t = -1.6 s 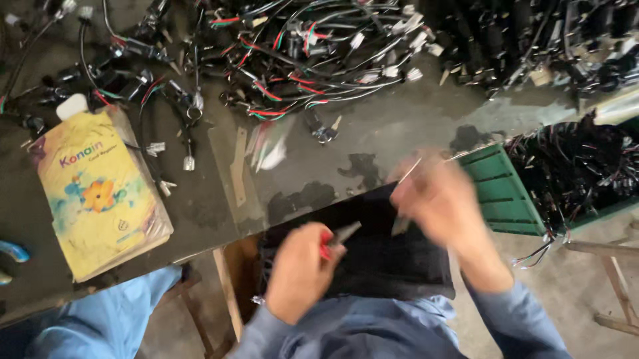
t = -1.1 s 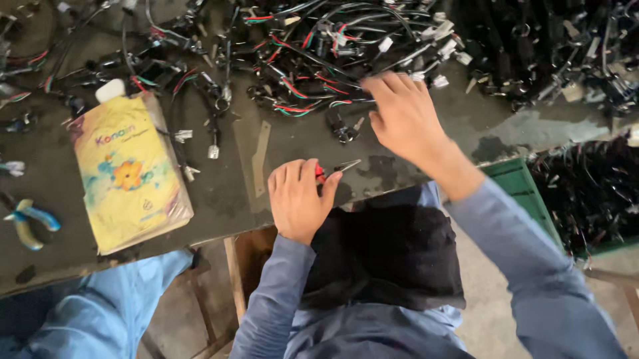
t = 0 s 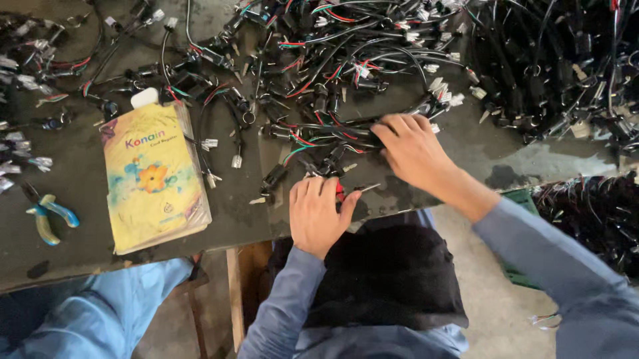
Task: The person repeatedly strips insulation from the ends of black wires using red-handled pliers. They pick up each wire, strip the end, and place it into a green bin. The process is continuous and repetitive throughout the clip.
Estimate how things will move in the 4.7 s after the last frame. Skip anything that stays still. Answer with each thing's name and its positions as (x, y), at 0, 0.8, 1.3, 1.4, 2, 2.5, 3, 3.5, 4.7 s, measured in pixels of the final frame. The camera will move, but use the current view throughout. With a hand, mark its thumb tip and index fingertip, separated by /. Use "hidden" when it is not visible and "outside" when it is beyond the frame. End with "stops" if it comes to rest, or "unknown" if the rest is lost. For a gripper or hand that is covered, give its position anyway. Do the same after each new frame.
red-handled needle-nose pliers: (342, 193) (351, 188) (351, 188) (351, 188) (351, 188) (351, 188) (351, 188) (351, 188) (377, 269)
bunch of black wires with key switches: (354, 135) (385, 129) stops
black wire with key switch: hidden (360, 230) (414, 249) (418, 260) (287, 242) (301, 220) (327, 216) (309, 230) (360, 219)
left hand: (357, 190)/(336, 181) (335, 198)/(317, 177) (389, 282)/(388, 276) (390, 289)/(389, 278) (307, 262)/(329, 272) (352, 256)/(343, 232) (363, 264)/(350, 243) (371, 266)/(373, 251) (385, 284)/(379, 268)
right hand: (380, 152)/(371, 123) (402, 234)/(405, 226) (415, 268)/(402, 267) (430, 246)/(413, 253) (354, 296)/(359, 290) (367, 266)/(361, 250) (364, 274)/(363, 250) (368, 271)/(373, 255) (401, 280)/(389, 249)

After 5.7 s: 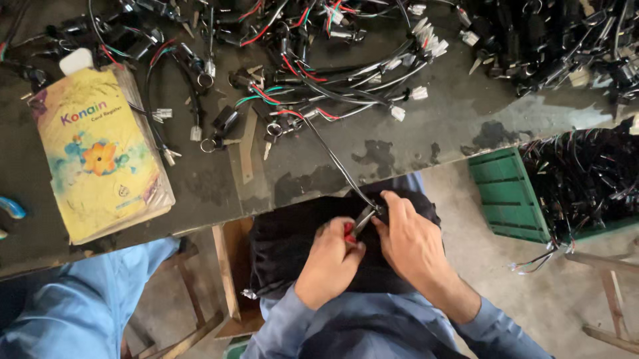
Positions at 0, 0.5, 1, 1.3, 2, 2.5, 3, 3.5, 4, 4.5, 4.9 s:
red-handled needle-nose pliers: (352, 231) (361, 242) (341, 215) (341, 147) stops
black wire with key switch: (339, 167) (309, 220) hidden hidden hidden hidden hidden hidden hidden hidden hidden
black wire with key switch: hidden hidden hidden (343, 93) (400, 225) (365, 207) (336, 230) (405, 226) (280, 199) (340, 214) (309, 208)
left hand: (362, 238)/(351, 224) (370, 236)/(363, 221) (342, 221)/(334, 209) (318, 116)/(323, 84) (366, 237)/(370, 237) (348, 224)/(358, 233) (326, 243)/(344, 245) (381, 241)/(379, 246) (282, 216)/(309, 226) (329, 219)/(331, 209) (338, 223)/(328, 210)
right hand: (377, 219)/(382, 194) (391, 276)/(387, 252) (501, 158)/(512, 142) (410, 207)/(425, 189) (395, 198)/(394, 195) (375, 222)/(369, 203) (366, 234)/(355, 229) (464, 220)/(422, 230) (344, 254)/(346, 236) (355, 237)/(350, 217) (349, 241)/(348, 220)

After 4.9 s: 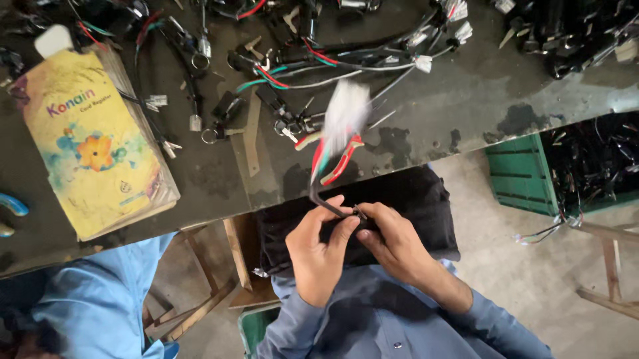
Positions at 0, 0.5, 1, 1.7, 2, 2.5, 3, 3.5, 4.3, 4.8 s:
red-handled needle-nose pliers: (353, 138) (353, 138) (353, 138) (344, 200) (371, 235) (361, 228) (361, 233) (372, 235) (353, 133) (361, 123)
black wire with key switch: (319, 199) (369, 222) (330, 195) (389, 154) (336, 181) (343, 160) (341, 165) (316, 211) hidden hidden
black wire with key switch: (375, 98) (375, 98) (375, 98) (375, 98) (375, 98) (375, 98) (375, 98) (375, 98) (384, 94) (421, 164)
left hand: (352, 218)/(341, 204) (371, 236)/(362, 202) (368, 242)/(373, 229) (356, 212)/(347, 203) (382, 242)/(375, 222) (360, 232)/(352, 223) (373, 237)/(362, 222) (376, 234)/(379, 218) (348, 136)/(347, 103) (367, 215)/(365, 182)
right hand: (362, 234)/(360, 211) (370, 234)/(371, 213) (378, 246)/(377, 240) (399, 218)/(401, 193) (394, 245)/(385, 212) (383, 218)/(380, 200) (387, 217)/(391, 193) (395, 271)/(402, 252) (476, 186)/(513, 167) (381, 234)/(358, 206)

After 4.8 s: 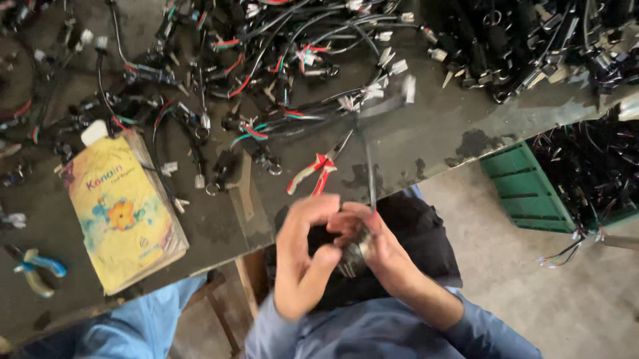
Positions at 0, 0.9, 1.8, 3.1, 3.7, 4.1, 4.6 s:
red-handled needle-nose pliers: (326, 163) (326, 163) (326, 163) (326, 163) (326, 196) (353, 244) (345, 248)
black wire with key switch: (371, 184) (363, 220) (294, 213) (298, 224) (358, 160) (316, 211) (312, 200)
left hand: (335, 232)/(329, 204) (351, 247)/(356, 259) (328, 245)/(321, 225) (350, 262)/(352, 248) (336, 212)/(330, 200) (368, 248)/(361, 235) (355, 257)/(346, 250)
right hand: (359, 251)/(341, 230) (400, 194)/(387, 202) (348, 257)/(345, 240) (358, 262)/(360, 258) (379, 221)/(376, 204) (373, 254)/(357, 233) (365, 241)/(360, 225)

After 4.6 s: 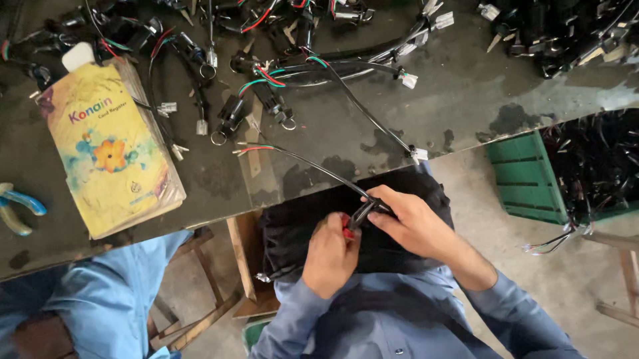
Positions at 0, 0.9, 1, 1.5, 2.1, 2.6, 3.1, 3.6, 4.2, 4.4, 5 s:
red-handled needle-nose pliers: (349, 223) (361, 232) (354, 218) (330, 163) (343, 111) stops
black wire with key switch: (321, 170) (309, 235) (312, 192) hidden hidden hidden hidden hidden hidden hidden hidden
black wire with key switch: hidden hidden hidden hidden (127, 50) (402, 229) (262, 203) (292, 182) (298, 192) (300, 210) (298, 204)
left hand: (357, 233)/(347, 226) (366, 228)/(361, 212) (366, 226)/(357, 215) (335, 177)/(322, 154) (291, 154)/(308, 153) (378, 247)/(376, 237) (284, 215)/(304, 220) (336, 226)/(327, 204) (342, 234)/(327, 209) (355, 241)/(350, 223) (354, 233)/(357, 222)
right hand: (372, 218)/(367, 201) (388, 262)/(380, 240) (377, 228)/(380, 211) (502, 149)/(536, 129) (383, 212)/(382, 199) (424, 185)/(407, 199) (352, 249)/(353, 256) (353, 241)/(352, 230) (353, 250)/(349, 226) (356, 248)/(360, 229) (361, 243)/(369, 230)

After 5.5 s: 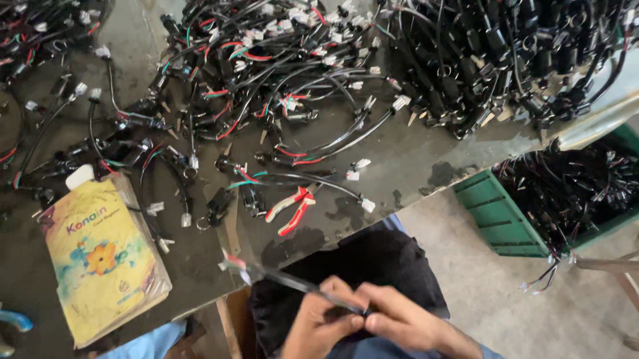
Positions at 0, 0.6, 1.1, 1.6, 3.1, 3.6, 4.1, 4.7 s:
red-handled needle-nose pliers: (304, 195) (314, 224) (359, 291) (348, 296) (326, 294) (310, 213) stops
black wire with key switch: (305, 286) (325, 231) (327, 248) (323, 240) (366, 255) hidden hidden hidden
black wire with key switch: (295, 177) (295, 177) (295, 177) (295, 177) (295, 177) (296, 173) (364, 266) (300, 275)
left hand: (356, 320)/(350, 301) (316, 233)/(302, 222) (362, 306)/(358, 292) (350, 300)/(340, 289) (341, 301)/(327, 292) (283, 176)/(286, 176) (339, 296)/(344, 291) (307, 296)/(327, 301)
right hand: (365, 319)/(357, 311) (364, 289)/(361, 270) (377, 295)/(365, 272) (364, 284)/(360, 267) (368, 275)/(365, 262) (353, 273)/(358, 258) (406, 220)/(375, 223) (345, 332)/(333, 309)

